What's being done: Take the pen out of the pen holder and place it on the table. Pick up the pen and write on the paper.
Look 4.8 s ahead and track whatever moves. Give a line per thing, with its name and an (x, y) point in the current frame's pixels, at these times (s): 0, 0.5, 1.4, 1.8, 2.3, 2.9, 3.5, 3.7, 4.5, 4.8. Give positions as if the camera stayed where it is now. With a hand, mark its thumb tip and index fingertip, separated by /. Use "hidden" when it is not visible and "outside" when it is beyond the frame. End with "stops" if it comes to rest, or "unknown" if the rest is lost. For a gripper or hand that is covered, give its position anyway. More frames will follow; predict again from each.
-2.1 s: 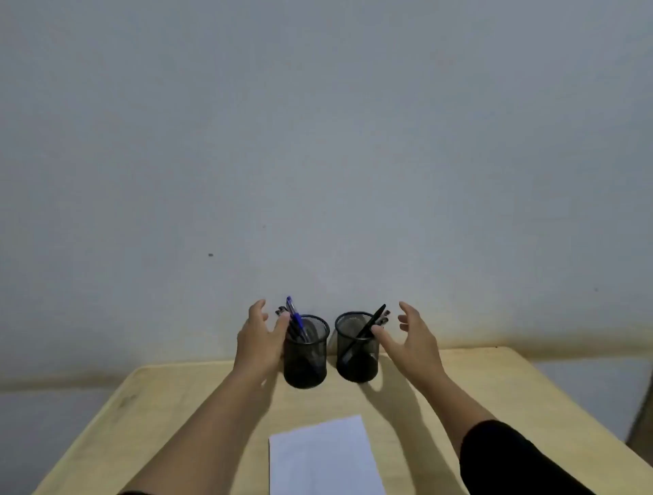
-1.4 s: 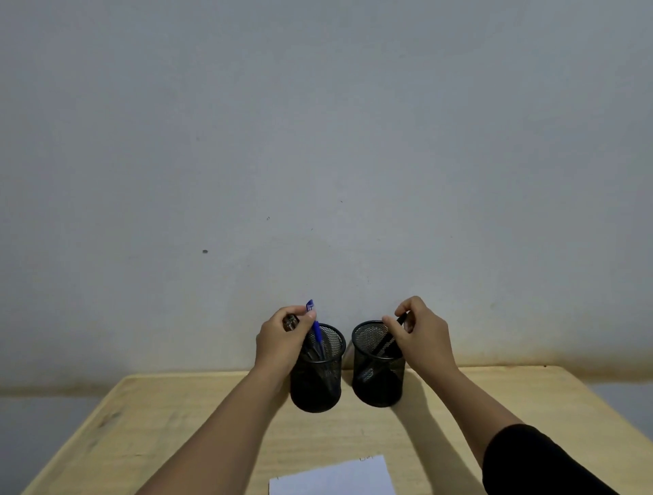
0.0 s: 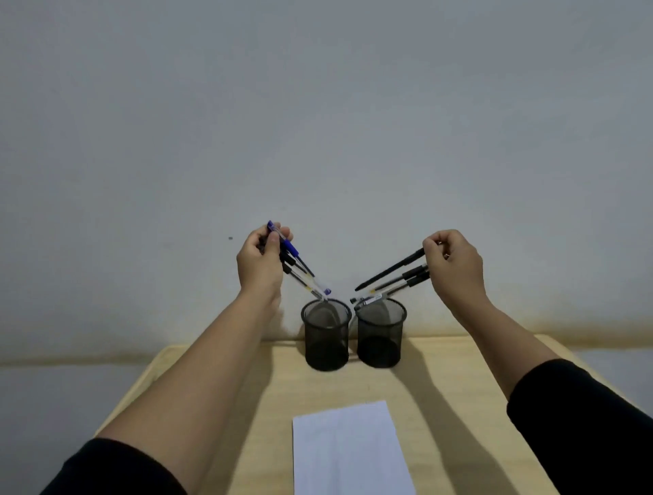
clear pen with black grip: (303, 281) (299, 381) (294, 394) (286, 397) (289, 398) (402, 371) (371, 437) (393, 453) (378, 446) (371, 454)
clear pen with black grip: (398, 288) (374, 390) (393, 474) stops
clear pen with black grip: (298, 265) (292, 371) (285, 386) (273, 396) stops
clear pen with blue grip: (299, 258) (289, 362) (299, 381) (297, 386) stops
solid black pen: (393, 268) (375, 362) (364, 396) stops
clear pen with black grip: (393, 282) (372, 380) (378, 415) stops
white sheet of paper: (349, 456) (349, 456) (349, 456) (349, 456) (349, 456) (349, 456) (349, 456) outside outside outside
left hand: (272, 234)/(278, 226) (258, 347)/(259, 337) (263, 368)/(261, 359) (255, 395)/(260, 385) (249, 400)/(262, 397) (227, 406)/(241, 403) (276, 431)/(283, 421) (322, 491)/(322, 488) (317, 494)/(319, 494) outside/(321, 492)
right hand: (429, 239)/(423, 242) (412, 337)/(408, 339) (366, 359)/(369, 352) (308, 395)/(309, 378) (311, 391)/(314, 385) (372, 354)/(358, 365) (342, 435)/(331, 449) (364, 451)/(357, 473) (348, 456)/(340, 475) (344, 472)/(339, 491)

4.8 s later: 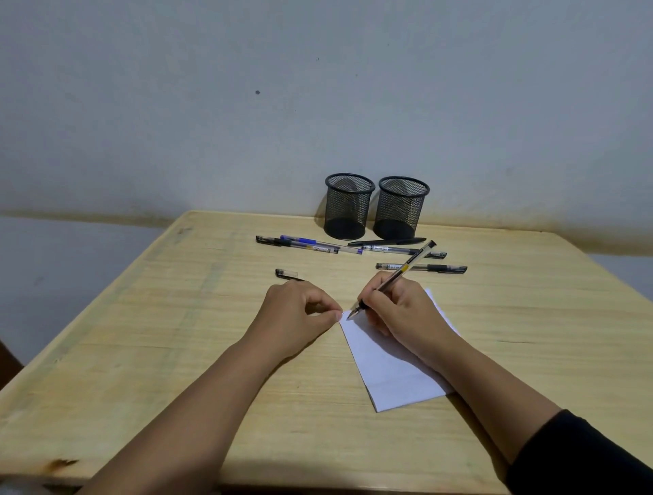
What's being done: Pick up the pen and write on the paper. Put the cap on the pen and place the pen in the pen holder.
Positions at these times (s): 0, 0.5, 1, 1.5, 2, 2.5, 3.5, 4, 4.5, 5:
clear pen with black grip: (393, 279) (391, 278) (388, 281) (387, 280) (387, 280) (389, 280) (387, 281) (404, 251) (387, 235) (387, 232)
clear and black pen cap: (289, 276) (289, 276) (289, 276) (289, 276) (289, 276) (289, 276) (289, 276) (291, 277) (306, 256) (330, 252)
left hand: (341, 309)/(344, 309) (352, 328)/(345, 312) (352, 327)/(346, 310) (352, 327)/(346, 310) (352, 327)/(345, 310) (352, 327)/(346, 309) (352, 326)/(347, 313) (299, 277)/(304, 266) (307, 259)/(313, 239) (339, 258)/(344, 250)
right hand: (366, 292)/(362, 305) (364, 290)/(358, 302) (360, 293)/(354, 307) (360, 295)/(353, 309) (362, 297)/(355, 309) (363, 294)/(357, 307) (360, 293)/(354, 307) (378, 250)/(358, 262) (364, 236)/(364, 243) (366, 229)/(372, 238)

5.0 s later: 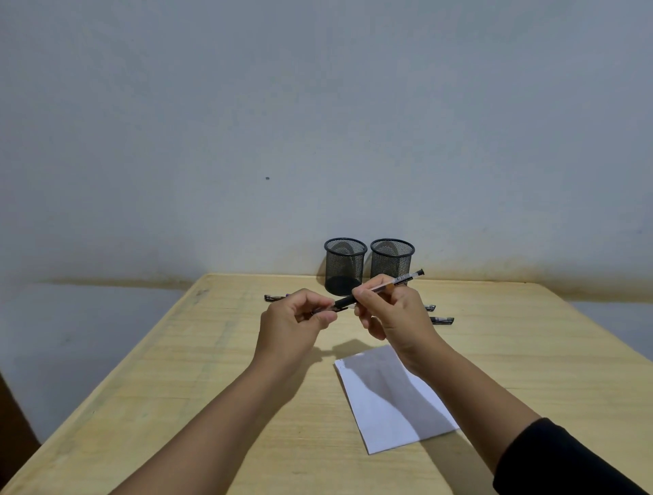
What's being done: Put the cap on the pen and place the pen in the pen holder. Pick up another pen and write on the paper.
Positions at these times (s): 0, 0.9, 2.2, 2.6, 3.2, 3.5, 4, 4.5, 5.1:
clear pen with black grip: (369, 292) (358, 212) (355, 251) stops
clear pen with black grip: (439, 320) (439, 320) (439, 320) (412, 306) (403, 271) (351, 286) (375, 295) (455, 290) (419, 307)
clear and black pen cap: (324, 309) (343, 177) hidden hidden hidden hidden hidden hidden hidden
clear and black pen cap: hidden hidden hidden hidden hidden hidden hidden (256, 286) (305, 336)
left hand: (333, 314)/(336, 307) (339, 216)/(323, 191) (390, 311)/(388, 298) (387, 313)/(391, 309) (362, 251)/(360, 239) (337, 271)/(339, 265) (322, 281)/(325, 281) (246, 283)/(249, 283) (300, 320)/(301, 316)
right hand: (353, 289)/(357, 297) (356, 221)/(357, 221) (408, 305)/(406, 300) (419, 315)/(419, 315) (384, 258)/(376, 250) (346, 288)/(340, 272) (353, 283)/(343, 283) (429, 273)/(419, 276) (398, 299)/(383, 296)

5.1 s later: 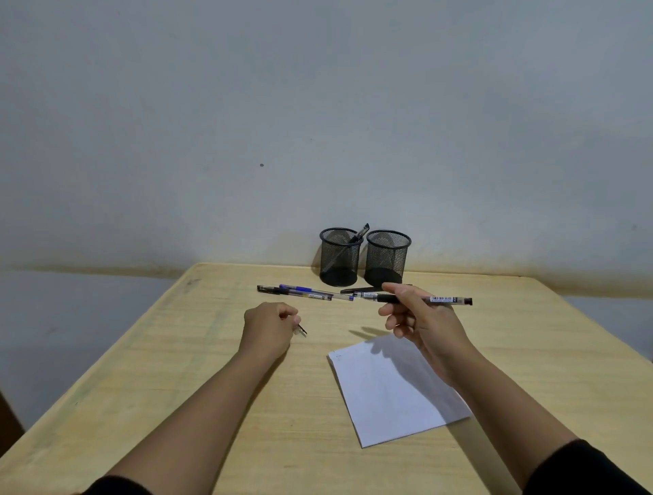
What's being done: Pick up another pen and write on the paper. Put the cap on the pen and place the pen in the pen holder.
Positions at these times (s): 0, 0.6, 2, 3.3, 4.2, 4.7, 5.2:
clear pen with black grip: (418, 299) (392, 297) (382, 325) (393, 309) (370, 276) (369, 296) (321, 292)
clear and black pen cap: (299, 328) (300, 323) (300, 323) (300, 323) (319, 291) (319, 303) hidden
left hand: (294, 311)/(294, 307) (350, 360)/(340, 338) (349, 370)/(341, 342) (325, 338)/(324, 317) (319, 294)/(331, 289) (317, 304)/(327, 299) (281, 267)/(274, 251)
right hand: (395, 290)/(379, 288) (364, 312)/(357, 314) (358, 339)/(353, 350) (370, 324)/(368, 336) (352, 276)/(353, 282) (346, 294)/(345, 302) (335, 290)/(331, 271)

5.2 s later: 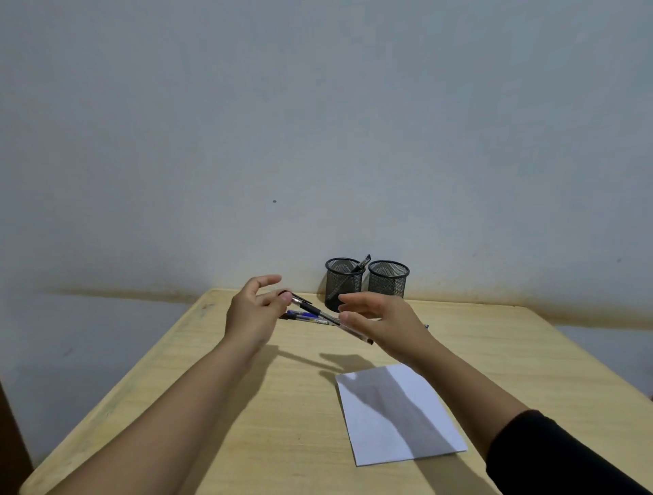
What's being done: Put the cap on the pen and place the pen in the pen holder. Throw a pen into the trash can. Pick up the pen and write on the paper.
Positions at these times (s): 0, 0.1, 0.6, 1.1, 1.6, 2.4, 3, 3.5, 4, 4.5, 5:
clear pen with black grip: (326, 316) (342, 320) (400, 300) (539, 309) outside outside outside hidden hidden hidden hidden
clear pen with black grip: (303, 318) (303, 318) (303, 318) (303, 318) (303, 318) (303, 318) (303, 318) (303, 318) (303, 318) (303, 318) (282, 301)
left hand: (292, 294)/(286, 279) (306, 288)/(299, 271) (352, 273)/(341, 262) (459, 288)/(433, 273) outside/(637, 351) outside outside (494, 296)/(459, 276) (312, 267)/(291, 254) (273, 315)/(273, 312) (265, 305)/(271, 306)
right hand: (339, 314)/(336, 298) (331, 312)/(330, 292) (392, 279)/(380, 236) (544, 280)/(552, 267) outside outside outside (569, 327)/(584, 323) (362, 279)/(371, 275) (299, 313)/(303, 320) (295, 302)/(298, 302)

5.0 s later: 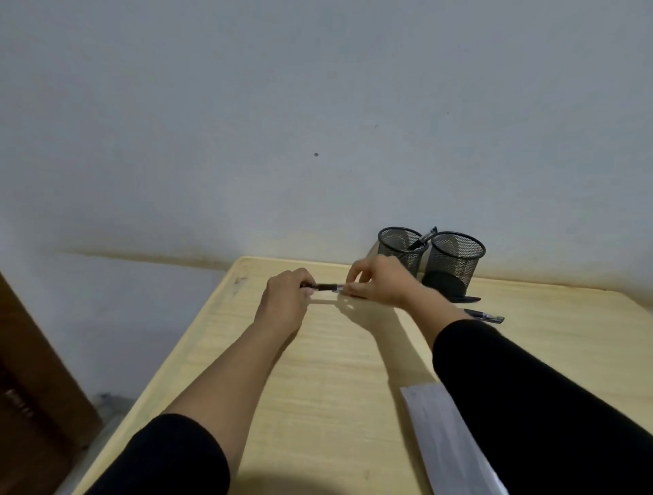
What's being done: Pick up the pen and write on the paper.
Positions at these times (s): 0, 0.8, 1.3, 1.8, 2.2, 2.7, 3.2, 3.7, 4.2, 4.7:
clear pen with black grip: (332, 288) (571, 249) (533, 304) (501, 353) (483, 351) (460, 349) (455, 357) (457, 355) (466, 347) (487, 329)
clear and black pen cap: hidden (306, 277) (378, 334) (384, 334) (384, 334) (384, 334) (384, 334) (384, 334) (384, 334) (381, 325)
left hand: (308, 287)/(315, 289) (306, 280)/(312, 278) (374, 330)/(372, 318) (416, 399)/(412, 382) (416, 397)/(413, 391) (424, 422)/(416, 387) (422, 414)/(419, 394) (420, 414)/(418, 392) (420, 415)/(416, 393) (384, 324)/(379, 319)
right hand: (344, 286)/(348, 286) (551, 238)/(550, 245) (498, 290)/(499, 296) (449, 347)/(453, 353) (442, 364)/(436, 366) (430, 368)/(424, 377) (431, 378)/(428, 385) (434, 376)/(431, 384) (435, 364)/(437, 376) (454, 321)/(448, 328)

